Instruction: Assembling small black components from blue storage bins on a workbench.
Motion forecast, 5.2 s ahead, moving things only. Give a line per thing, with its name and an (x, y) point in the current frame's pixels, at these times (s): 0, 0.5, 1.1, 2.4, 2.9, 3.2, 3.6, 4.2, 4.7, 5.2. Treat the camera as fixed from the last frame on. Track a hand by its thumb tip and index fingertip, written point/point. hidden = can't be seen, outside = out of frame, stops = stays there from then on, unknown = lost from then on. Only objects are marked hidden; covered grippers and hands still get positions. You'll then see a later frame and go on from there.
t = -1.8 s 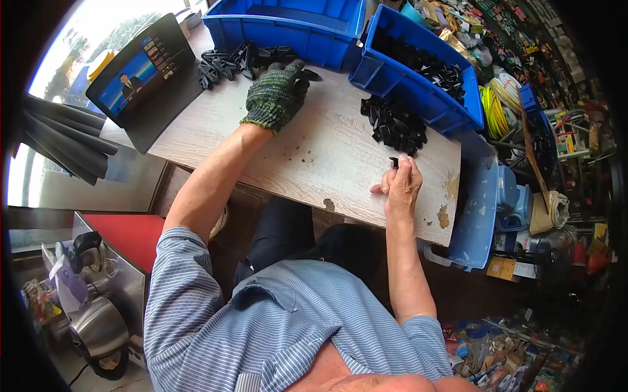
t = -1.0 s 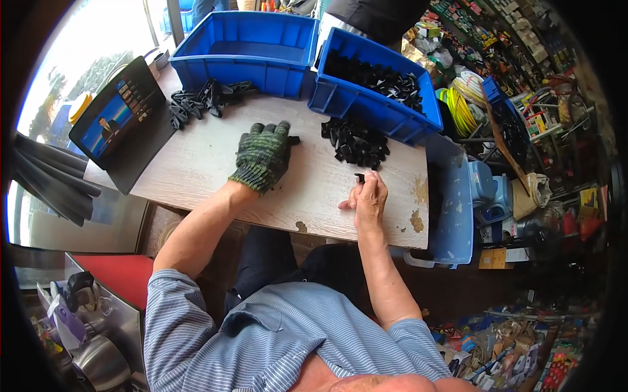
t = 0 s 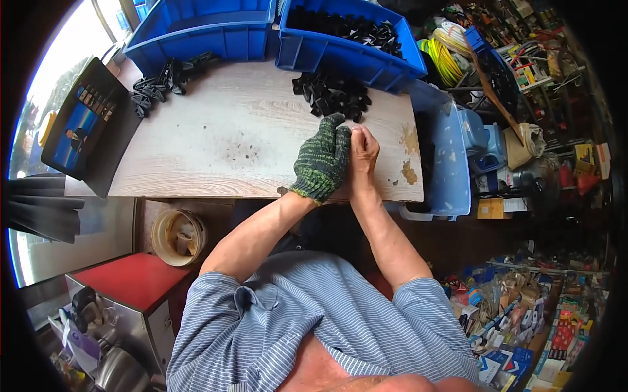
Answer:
oblong black plastic part: (361, 136) (386, 129) hidden hidden hidden hidden hidden hidden hidden hidden
oblong black plastic part: hidden hidden hidden hidden hidden (218, 87) (342, 146) (349, 145) (357, 143) hidden
left hand: (344, 135)/(338, 119) (327, 145)/(324, 128) (339, 153)/(337, 137) (344, 129)/(341, 126) (175, 77)/(177, 68) (217, 95)/(221, 86) (334, 146)/(336, 142) (340, 140)/(337, 130) (349, 152)/(344, 132) (330, 153)/(323, 135)
right hand: (352, 128)/(349, 140) (406, 120)/(395, 132) (357, 116)/(361, 121) (351, 129)/(350, 141) (359, 126)/(352, 139) (362, 129)/(354, 141) (369, 127)/(355, 137) (367, 131)/(358, 141) (367, 129)/(361, 142) (358, 110)/(363, 109)

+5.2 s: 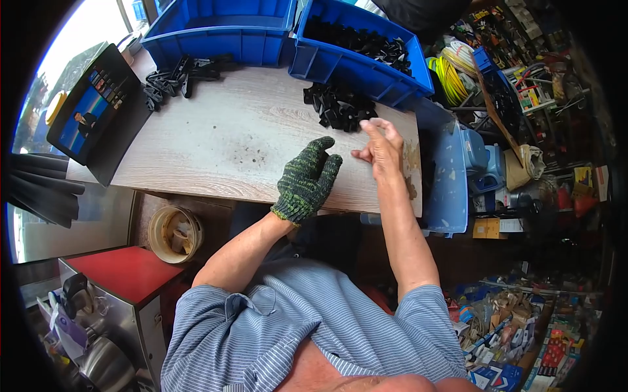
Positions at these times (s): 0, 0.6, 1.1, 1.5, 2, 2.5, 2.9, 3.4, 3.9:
small black clip: hidden (344, 118) (346, 129) (348, 133) (345, 137) (347, 137) stops
oblong black plastic part: hidden hidden hidden hidden hidden (237, 74) (245, 71) (264, 87) (270, 95)
left hand: (335, 161)/(330, 143) (335, 160)/(331, 142) (343, 140)/(337, 126) (343, 143)/(341, 137) (284, 114)/(279, 95) (234, 94)/(246, 76) (243, 77)/(245, 70) (261, 90)/(254, 83) (265, 103)/(266, 96)
right hand: (364, 123)/(369, 122) (331, 119)/(337, 115) (347, 118)/(349, 123) (353, 121)/(354, 129) (349, 123)/(345, 145) (354, 125)/(350, 147) (351, 129)/(344, 142) (352, 127)/(344, 140) (357, 126)/(352, 145)

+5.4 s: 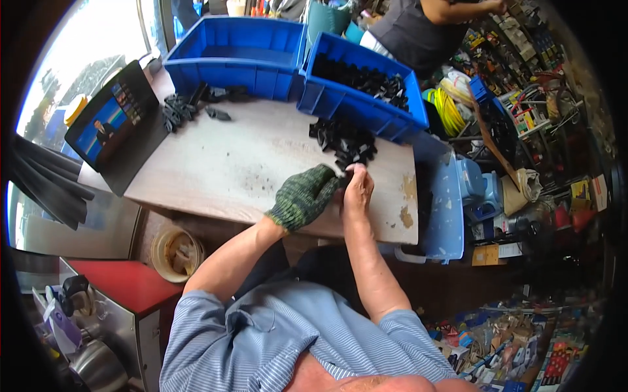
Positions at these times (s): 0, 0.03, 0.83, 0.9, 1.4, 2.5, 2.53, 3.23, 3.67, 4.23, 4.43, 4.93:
oblong black plastic part: (218, 115) (218, 115) (218, 115) (218, 115) (218, 115) (218, 115) (218, 115) hidden hidden (253, 136) (263, 149) (340, 188)
left hand: (326, 183)/(327, 176) (329, 184)/(329, 177) (337, 180)/(336, 163) (329, 181)/(327, 165) (317, 180)/(315, 168) (337, 182)/(330, 171) (335, 182)/(329, 172) (236, 129)/(235, 116) (255, 137)/(256, 118) (255, 132)/(239, 141) (262, 151)/(254, 149) (331, 189)/(337, 186)
right hand: (355, 165)/(342, 169) (356, 164)/(342, 167) (353, 167)/(349, 179) (360, 166)/(354, 179) (378, 161)/(382, 168) (338, 167)/(333, 171) (337, 167)/(332, 171) (350, 169)/(343, 180) (350, 168)/(346, 182) (349, 169)/(343, 177) (345, 169)/(340, 181) (355, 171)/(346, 179)

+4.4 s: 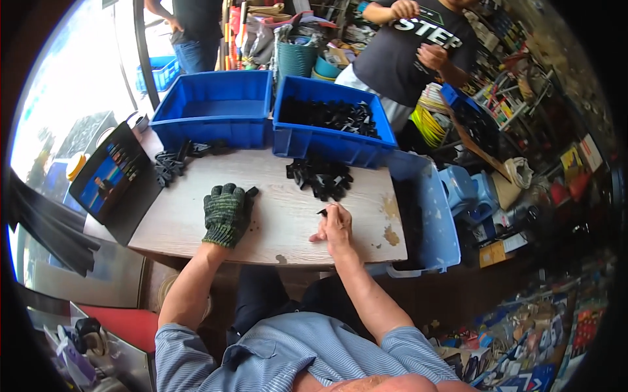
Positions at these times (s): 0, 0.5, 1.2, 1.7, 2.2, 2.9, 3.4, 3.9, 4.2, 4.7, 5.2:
oblong black plastic part: (250, 194) (323, 222) hidden hidden hidden hidden hidden hidden hidden hidden hidden
left hand: (250, 196)/(242, 195) (316, 224)/(321, 220) (331, 219)/(326, 201) (316, 218)/(314, 203) (314, 223)/(312, 211) (317, 224)/(316, 212) (307, 206)/(304, 198) (301, 200)/(298, 188) (299, 201)/(295, 188) (321, 214)/(312, 208) (252, 165)/(242, 145)
right hand: (328, 203)/(325, 215) (338, 203)/(331, 212) (337, 208)/(340, 221) (405, 191)/(401, 198) (318, 198)/(327, 204) (315, 192)/(323, 198) (327, 190)/(328, 194) (326, 193)/(327, 199) (314, 192)/(323, 200) (323, 198)/(323, 209) (328, 196)/(327, 215)

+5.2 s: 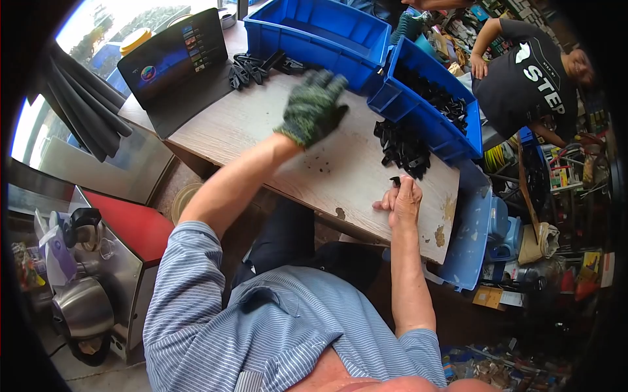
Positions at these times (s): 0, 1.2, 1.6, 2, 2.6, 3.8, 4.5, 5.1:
oblong black plastic part: hidden (326, 116) (352, 115) (348, 150) (387, 186) hidden (390, 189) hidden
left hand: (345, 104)/(343, 81) (322, 117)/(322, 112) (341, 133)/(353, 116) (347, 152)/(341, 150) (371, 190)/(381, 177) (390, 182)/(392, 171) (372, 189)/(382, 170) (393, 197)/(398, 181)
right hand: (405, 170)/(395, 188) (408, 174)/(397, 192) (408, 176)/(396, 191) (405, 176)/(394, 182) (406, 179)/(394, 186) (404, 184)/(399, 195) (410, 180)/(399, 192) (406, 186)/(405, 199)

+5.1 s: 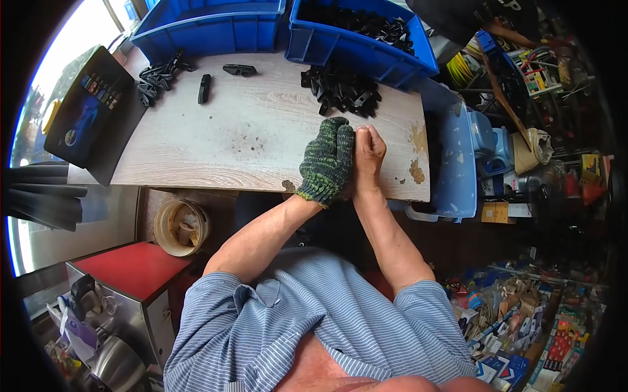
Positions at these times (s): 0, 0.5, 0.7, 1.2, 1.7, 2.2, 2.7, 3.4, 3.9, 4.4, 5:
oblong black plastic part: (204, 88) (204, 88) (204, 88) (204, 88) (258, 109) (326, 140) (374, 131) (418, 125) hidden hidden hidden
oblong black plastic part: (239, 70) (239, 70) (239, 70) (239, 70) (239, 70) (239, 70) (239, 70) (251, 75) (259, 80) (255, 85) (255, 85)
left hand: (345, 147)/(343, 128) (323, 108)/(328, 100) (325, 107)/(321, 99) (350, 131)/(349, 110) (213, 79)/(199, 79) (314, 142)/(319, 134) (352, 141)/(347, 122) (243, 76)/(245, 64) (257, 81)/(254, 74) (308, 115)/(311, 98) (331, 125)/(333, 112)
right hand: (358, 129)/(361, 144) (451, 131)/(443, 132) (406, 120)/(397, 125) (350, 120)/(342, 122) (360, 122)/(351, 141) (364, 122)/(352, 140) (360, 129)/(358, 145) (436, 122)/(424, 123) (368, 114)/(372, 117) (364, 116)/(364, 120) (343, 122)/(337, 130)

